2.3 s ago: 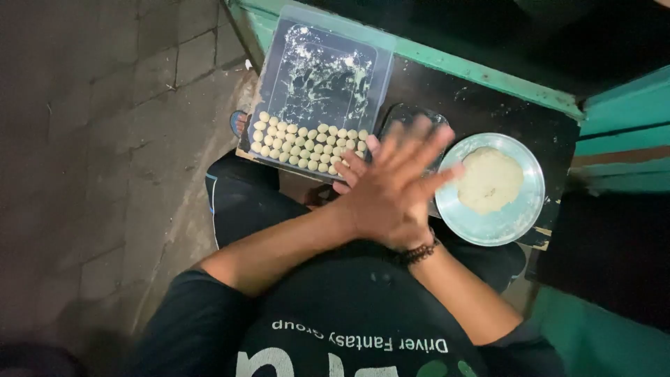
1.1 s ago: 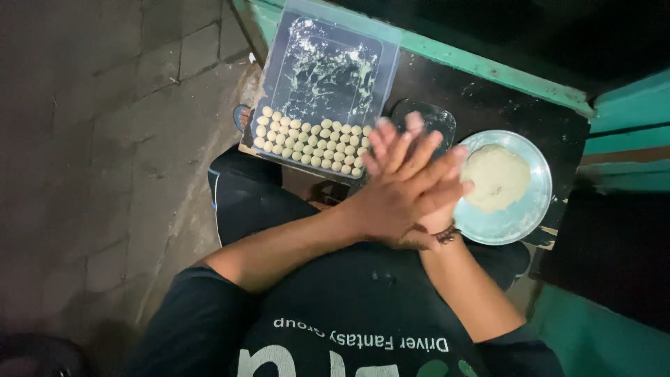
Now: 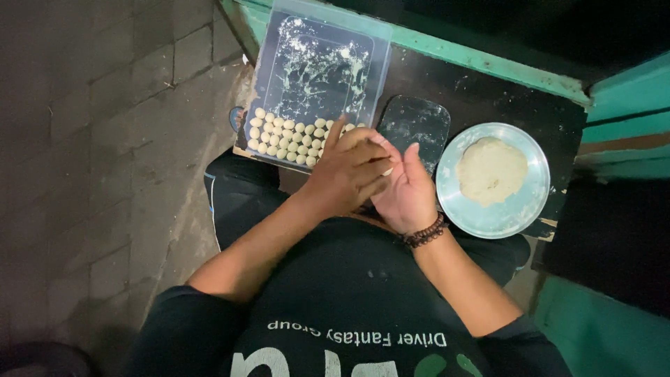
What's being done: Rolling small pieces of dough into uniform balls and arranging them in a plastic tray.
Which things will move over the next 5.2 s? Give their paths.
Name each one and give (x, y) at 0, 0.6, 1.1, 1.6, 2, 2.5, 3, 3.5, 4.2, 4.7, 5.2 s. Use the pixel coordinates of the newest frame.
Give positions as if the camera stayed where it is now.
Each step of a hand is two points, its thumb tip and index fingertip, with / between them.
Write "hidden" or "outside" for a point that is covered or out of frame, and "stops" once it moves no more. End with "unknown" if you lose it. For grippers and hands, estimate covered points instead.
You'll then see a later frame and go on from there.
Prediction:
small dough ball: (387, 171) hidden hidden hidden (309, 118) stops
left hand: (395, 180)/(392, 164) (309, 117)/(305, 109) (309, 117)/(313, 120) (311, 118)/(312, 117) (341, 169)/(349, 160) (344, 212)/(347, 207) (342, 208)/(344, 204) stops
right hand: (416, 148)/(369, 135) (427, 165)/(417, 155) (452, 184)/(442, 175) (506, 195)/(503, 193) (503, 193)/(509, 189) (489, 183)/(495, 178) (491, 177)/(497, 179) (497, 185)/(498, 175) (511, 173)/(511, 172) (494, 175)/(499, 176) (493, 180)/(495, 176)

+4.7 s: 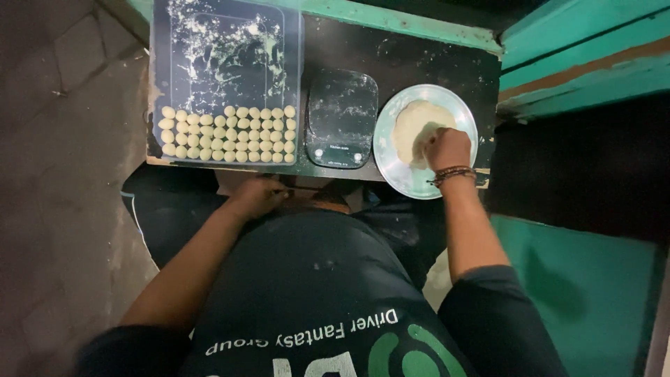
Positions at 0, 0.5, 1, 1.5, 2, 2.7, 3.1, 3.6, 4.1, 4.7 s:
small dough ball: hidden hidden hidden (358, 126) (346, 124) (346, 125) (346, 125) (346, 125) (330, 126) (304, 128)
left hand: (285, 199)/(286, 194) (286, 195)/(287, 193) (285, 197)/(286, 193) (285, 197)/(287, 192) (283, 195)/(285, 192) (282, 194)/(284, 190) (285, 198)/(287, 193) (284, 195)/(285, 191) (286, 198)/(284, 192) (295, 129)/(296, 104)
right hand: (430, 137)/(435, 137) (430, 142)/(431, 138) (445, 136)/(453, 134) (363, 129)/(356, 119) (348, 123)/(346, 120) (370, 131)/(368, 125) (436, 149)/(440, 145) (449, 131)/(451, 132) (337, 129)/(345, 123) (303, 134)/(304, 121)

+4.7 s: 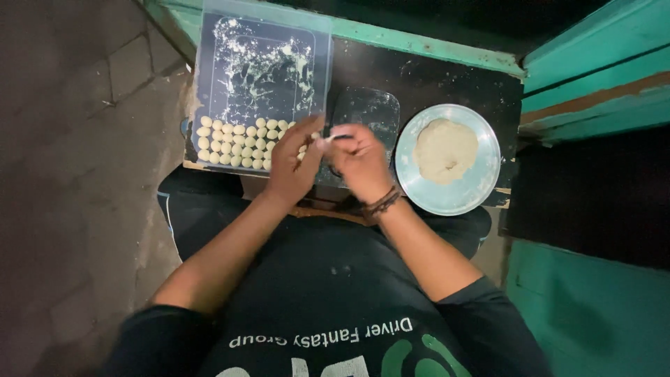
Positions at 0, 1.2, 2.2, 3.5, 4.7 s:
left hand: (320, 139)/(322, 117) (297, 124)/(315, 112) (360, 152)/(378, 116) (397, 242)/(421, 163) (382, 205)/(389, 123)
right hand: (326, 145)/(328, 133) (349, 161)/(328, 124) (376, 132)/(340, 114) (348, 143)/(318, 124) (378, 140)/(343, 120)

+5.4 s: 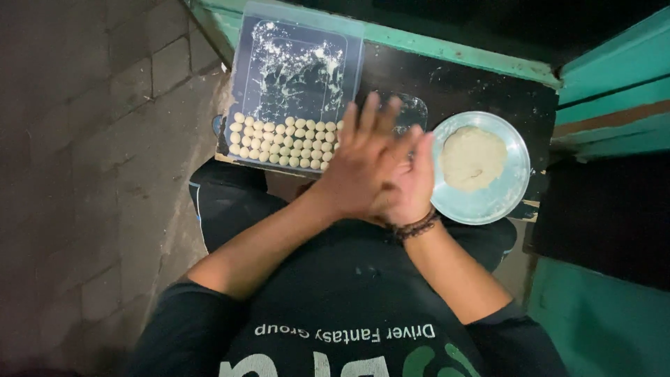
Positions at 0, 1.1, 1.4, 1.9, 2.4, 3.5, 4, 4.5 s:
left hand: (407, 198)/(421, 127) (413, 215)/(427, 145) (405, 200)/(413, 128) (405, 189)/(409, 117) (397, 171)/(383, 93) (280, 114)/(284, 109) stops
right hand: (424, 131)/(377, 111) (429, 129)/(398, 115) (427, 130)/(404, 120) (419, 221)/(437, 151) (372, 142)/(337, 133) (410, 138)/(379, 133) (430, 160)/(409, 157) (436, 178)/(433, 174)

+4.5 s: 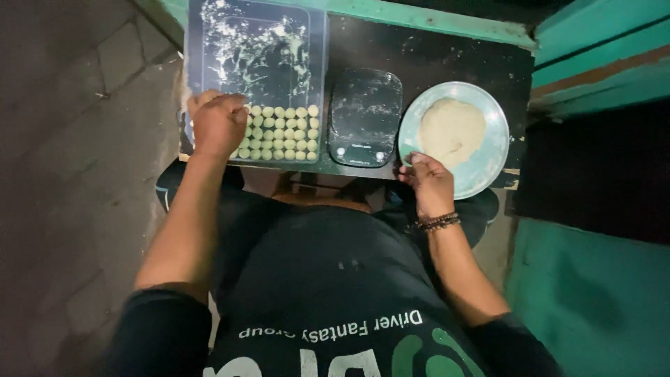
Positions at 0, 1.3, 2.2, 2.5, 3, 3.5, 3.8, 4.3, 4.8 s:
small dough piece: hidden hidden hidden hidden hidden hidden (382, 120) (365, 124) (368, 124)
left hand: (246, 109)/(243, 102) (314, 198)/(311, 196) (312, 197)/(312, 197) (311, 198)/(311, 196) (312, 198)/(313, 197) (310, 197)/(312, 193) stops
right hand: (416, 158)/(412, 155) (482, 107)/(476, 112) (468, 120)/(471, 115) (474, 121)/(469, 124) (468, 113)/(469, 116) (486, 94)/(481, 105) (382, 123)/(377, 116) (364, 123)/(365, 124) (381, 131)/(375, 126)

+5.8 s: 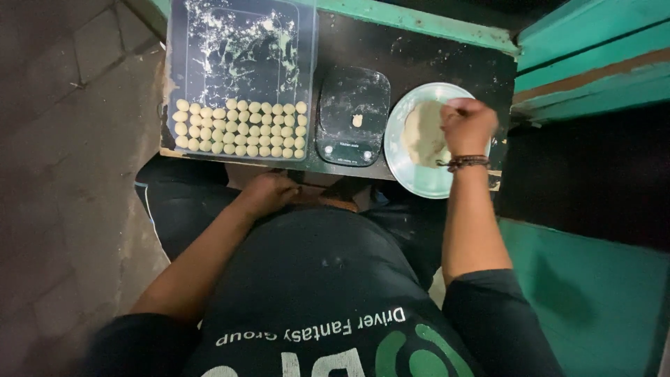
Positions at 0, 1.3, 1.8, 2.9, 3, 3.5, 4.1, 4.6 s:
left hand: (298, 194)/(299, 193) (282, 108)/(299, 101) (366, 219)/(369, 126) (363, 180)/(364, 101) (376, 181)/(370, 104) (384, 218)/(402, 142) (374, 180)/(374, 103) (382, 202)/(399, 124)
right hand: (442, 111)/(444, 106) (307, 167)/(291, 156) (364, 125)/(313, 133) (382, 181)/(366, 122) (385, 116)/(318, 95) (401, 117)/(322, 93) (403, 141)/(378, 109) (379, 122)/(318, 93)

